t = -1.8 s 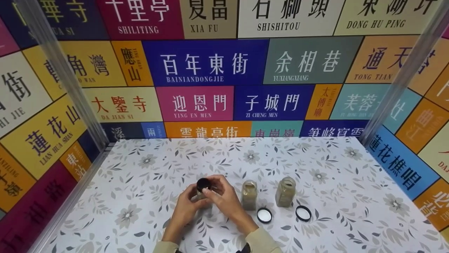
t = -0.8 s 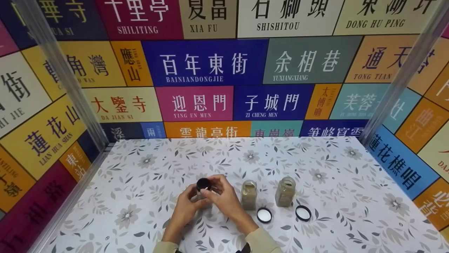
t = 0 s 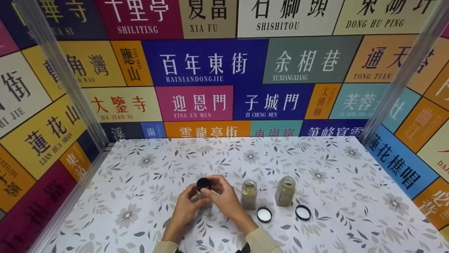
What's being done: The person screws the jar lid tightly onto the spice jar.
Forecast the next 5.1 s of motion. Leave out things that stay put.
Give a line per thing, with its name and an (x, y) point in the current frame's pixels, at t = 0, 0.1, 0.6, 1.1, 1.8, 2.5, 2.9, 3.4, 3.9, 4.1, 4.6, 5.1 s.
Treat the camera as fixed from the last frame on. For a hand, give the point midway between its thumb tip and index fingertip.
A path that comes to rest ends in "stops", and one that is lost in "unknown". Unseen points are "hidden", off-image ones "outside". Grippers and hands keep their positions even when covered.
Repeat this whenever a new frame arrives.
right hand: (209, 181) (209, 180) (208, 179) (208, 180) (205, 182) (207, 178) (206, 181) (206, 182) (207, 180) (207, 179) (213, 176) (227, 173)

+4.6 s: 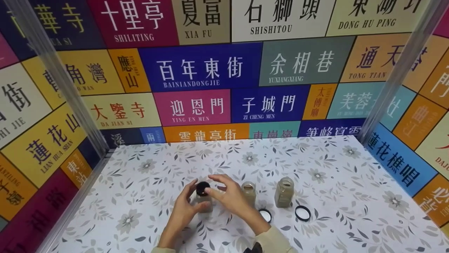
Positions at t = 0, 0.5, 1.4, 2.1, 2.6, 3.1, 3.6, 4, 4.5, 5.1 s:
black jar lid: (265, 215) (265, 215) (265, 215) (265, 215) (265, 215) (263, 216) (263, 215) (262, 214) (264, 211) (265, 200)
left hand: (208, 187) (211, 183) (238, 188) (244, 189) (250, 189) (255, 188) stops
right hand: (212, 179) (225, 176) (256, 170) (260, 189) (260, 203) (261, 215) (262, 215) (262, 215) (266, 211) (266, 194)

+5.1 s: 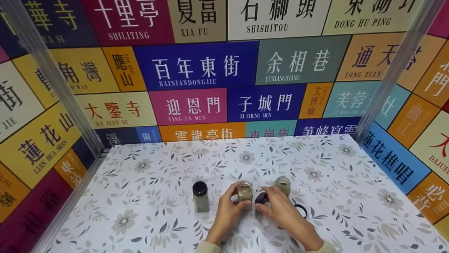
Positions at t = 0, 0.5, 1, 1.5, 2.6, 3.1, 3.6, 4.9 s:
black jar lid: (262, 199) (262, 189) (258, 182) (250, 179) (244, 184) stops
right hand: (263, 193) (264, 184) (261, 176) (252, 174) (246, 179) stops

